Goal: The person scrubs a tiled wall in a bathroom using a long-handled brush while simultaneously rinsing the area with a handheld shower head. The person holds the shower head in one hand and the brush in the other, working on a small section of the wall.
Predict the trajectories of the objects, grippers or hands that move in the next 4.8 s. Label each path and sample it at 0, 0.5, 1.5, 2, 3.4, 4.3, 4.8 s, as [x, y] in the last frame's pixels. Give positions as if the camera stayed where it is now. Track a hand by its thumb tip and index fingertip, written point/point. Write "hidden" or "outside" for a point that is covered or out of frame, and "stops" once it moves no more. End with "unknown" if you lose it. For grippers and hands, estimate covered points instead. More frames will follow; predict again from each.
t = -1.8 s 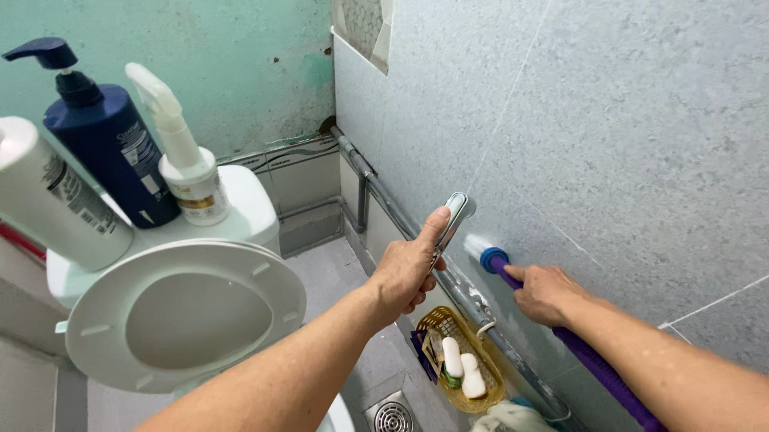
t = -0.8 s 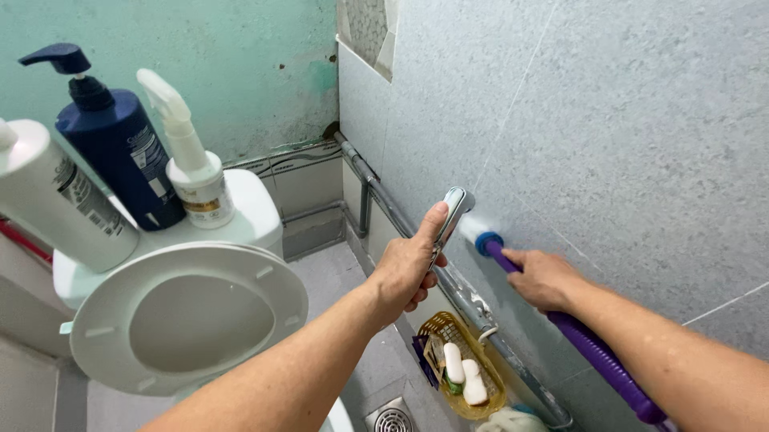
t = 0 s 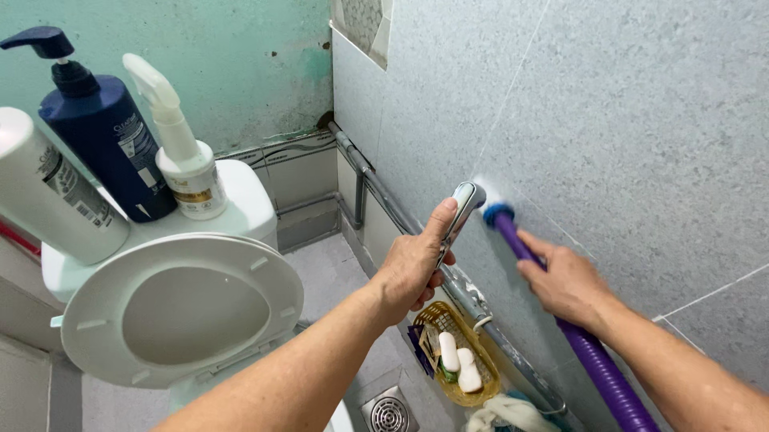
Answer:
chrome handheld sprayer: [455, 221] [470, 234] [496, 231] [511, 232] [462, 160] [441, 145] [434, 149]
purple long-handled brush: [560, 306] [570, 317] [597, 324] [611, 301] [598, 273] [555, 230] [554, 228]
left hand: [447, 204]/[450, 267] [465, 215]/[466, 278] [492, 209]/[490, 277] [510, 210]/[504, 278] [454, 137]/[462, 203] [429, 124]/[447, 188] [421, 126]/[443, 191]
right hand: [520, 265]/[515, 231] [537, 282]/[536, 248] [571, 299]/[572, 262] [588, 294]/[598, 250] [563, 229]/[564, 192] [518, 186]/[517, 151] [521, 188]/[518, 152]

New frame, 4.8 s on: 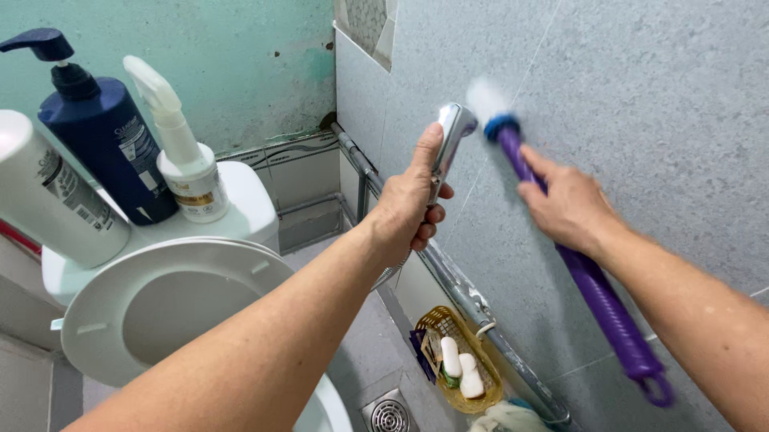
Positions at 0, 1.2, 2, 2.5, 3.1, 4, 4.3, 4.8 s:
chrome handheld sprayer: [443, 152] [548, 164] [521, 130] [497, 118] [580, 200] [508, 119] [487, 137] [488, 146]
purple long-handled brush: [562, 234] [641, 251] [627, 267] [610, 218] [661, 287] [604, 237] [593, 256] [595, 237]
left hand: [432, 130]/[451, 194] [548, 142]/[534, 216] [512, 104]/[510, 179] [487, 96]/[497, 166] [585, 176]/[557, 249] [500, 92]/[501, 165] [478, 110]/[482, 181] [481, 123]/[484, 194]
right hand: [530, 193]/[527, 155] [623, 235]/[642, 182] [594, 219]/[603, 178] [589, 176]/[603, 134] [638, 271]/[659, 223] [575, 189]/[581, 143] [564, 201]/[568, 159] [568, 193]/[575, 144]

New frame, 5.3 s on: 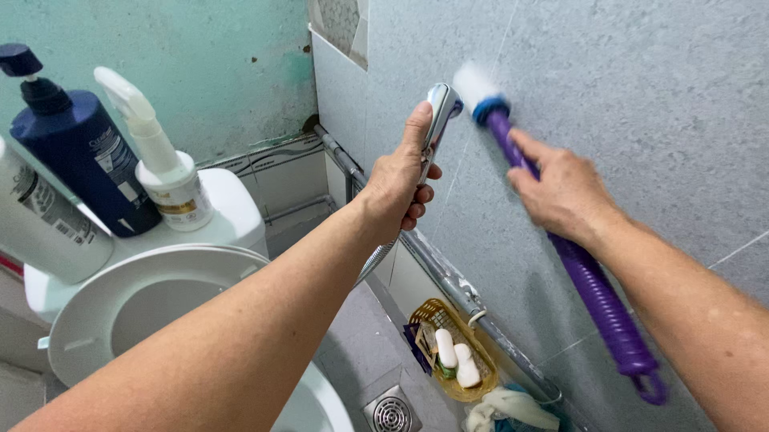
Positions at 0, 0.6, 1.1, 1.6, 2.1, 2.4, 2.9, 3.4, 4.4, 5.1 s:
chrome handheld sprayer: [434, 133] [427, 126] [423, 122] [416, 114] [403, 128] [415, 134] [438, 119] [456, 107] [494, 143] [514, 171]
purple long-handled brush: [553, 226] [547, 220] [532, 194] [538, 210] [527, 209] [532, 234] [548, 237] [553, 206] [570, 258] [585, 284]
left hand: [423, 113]/[439, 175] [416, 102]/[433, 167] [411, 96]/[428, 163] [402, 92]/[425, 156] [388, 104]/[413, 168] [402, 110]/[423, 175] [426, 97]/[441, 167] [443, 86]/[458, 153] [487, 117]/[494, 189] [507, 144]/[507, 217]
right hand: [516, 178]/[514, 137] [501, 172]/[495, 136] [502, 153]/[506, 110] [492, 167]/[485, 136] [496, 176]/[487, 141] [501, 199]/[491, 165] [509, 196]/[505, 154] [528, 171]/[542, 128] [540, 225]/[554, 180] [557, 257]/[570, 211]

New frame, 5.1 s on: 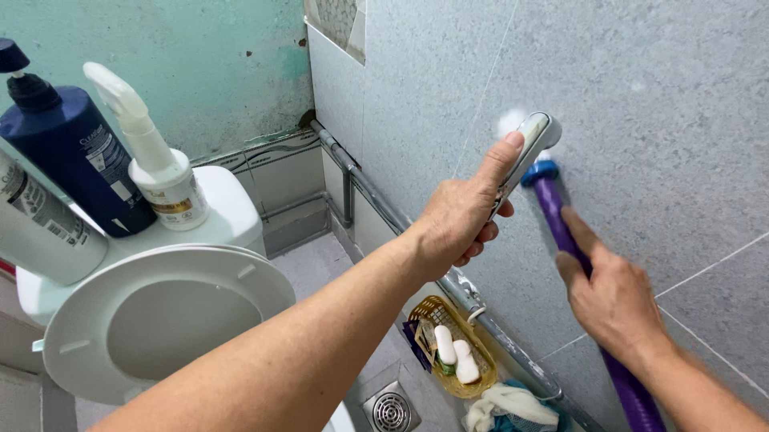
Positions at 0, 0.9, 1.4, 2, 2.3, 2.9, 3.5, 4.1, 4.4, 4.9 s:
chrome handheld sprayer: [517, 168] [459, 115] [437, 95] [405, 69] [397, 58] [377, 50] [386, 65] [419, 112] [430, 134] [439, 149]
purple long-handled brush: [589, 282] [561, 214] [547, 223] [515, 175] [496, 137] [479, 133] [484, 155] [508, 191] [515, 201] [526, 232]
left hand: [510, 141]/[509, 216] [445, 94]/[462, 163] [422, 70]/[445, 143] [388, 44]/[420, 115] [378, 30]/[412, 102] [357, 25]/[396, 91] [366, 34]/[399, 106] [405, 84]/[432, 155] [417, 106]/[438, 177] [428, 125]/[444, 195]
right hand: [560, 255]/[573, 207] [530, 174]/[544, 127] [497, 178]/[497, 141] [480, 147]/[484, 104] [470, 107]/[473, 61] [449, 103]/[451, 80] [447, 122]/[447, 109] [473, 155]/[471, 129] [485, 159]/[489, 126] [484, 192]/[486, 161]

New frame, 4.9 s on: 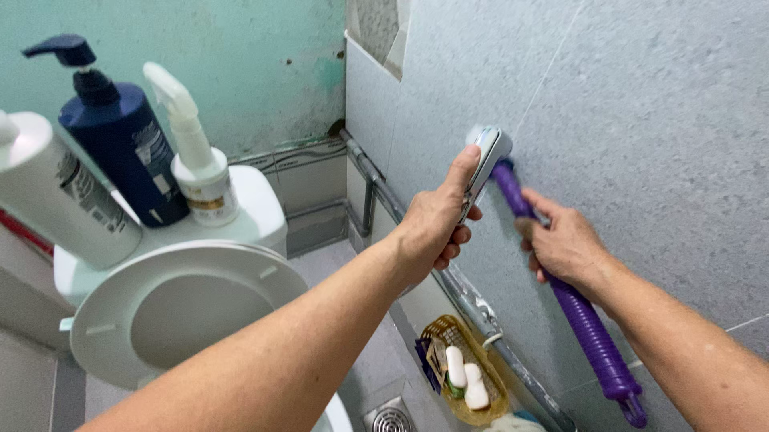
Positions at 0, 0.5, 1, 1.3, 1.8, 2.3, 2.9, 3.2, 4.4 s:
chrome handheld sprayer: [477, 175] [477, 181] [489, 170] [494, 176] [489, 191] [502, 199] [499, 205] [497, 199] [438, 157]
purple long-handled brush: [553, 264] [560, 257] [573, 280] [571, 294] [561, 287] [574, 325] [562, 285] [563, 277] [552, 263]
left hand: [470, 152]/[476, 219] [469, 153]/[476, 224] [481, 149]/[484, 217] [487, 155]/[488, 222] [483, 164]/[484, 234] [495, 176]/[495, 244] [492, 180]/[494, 248] [489, 178]/[491, 244] [426, 134]/[443, 198]
right hand: [513, 220]/[517, 189] [529, 216]/[525, 179] [540, 239]/[534, 199] [531, 248]/[527, 203] [535, 251]/[540, 210] [521, 272]/[514, 237] [531, 237]/[538, 195] [535, 235]/[545, 196] [508, 223]/[498, 192]

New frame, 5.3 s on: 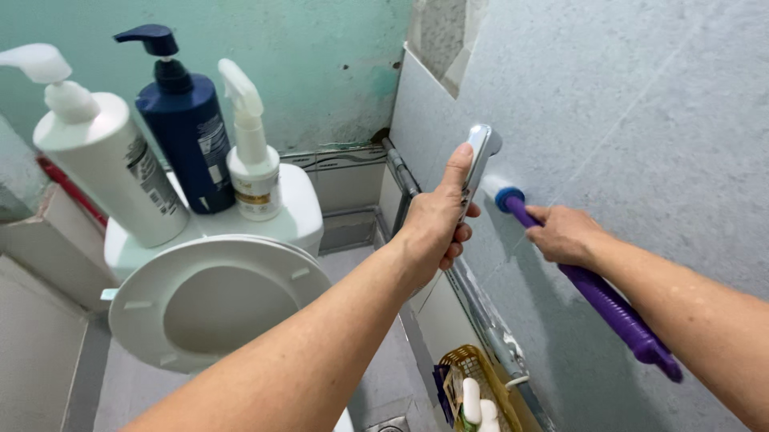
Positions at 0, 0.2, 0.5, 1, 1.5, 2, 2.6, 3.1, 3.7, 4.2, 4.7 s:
chrome handheld sprayer: [473, 173] [467, 160] [464, 154] [470, 163] [512, 208] [551, 248] [563, 258] [576, 245] [574, 244] [572, 254] [579, 255]
purple long-handled brush: [570, 264] [559, 218] [556, 223] [565, 238] [586, 265] [609, 325] [615, 361] [623, 308] [614, 351] [610, 318] [611, 350]
left hand: [463, 147]/[474, 214] [459, 136]/[471, 203] [453, 130]/[466, 196] [461, 136]/[475, 205] [504, 184]/[506, 252] [547, 222]/[538, 291] [561, 233]/[548, 302] [572, 223]/[562, 289] [570, 225]/[560, 289] [572, 232]/[562, 300] [575, 235]/[564, 302]
right hand: [526, 228]/[520, 205] [531, 189]/[531, 161] [522, 190]/[516, 168] [524, 206]/[516, 183] [558, 221]/[567, 187] [577, 266]/[577, 228] [574, 297]/[578, 253] [606, 267]/[622, 227] [571, 292]/[574, 263] [588, 267]/[595, 235] [574, 292]/[578, 259]

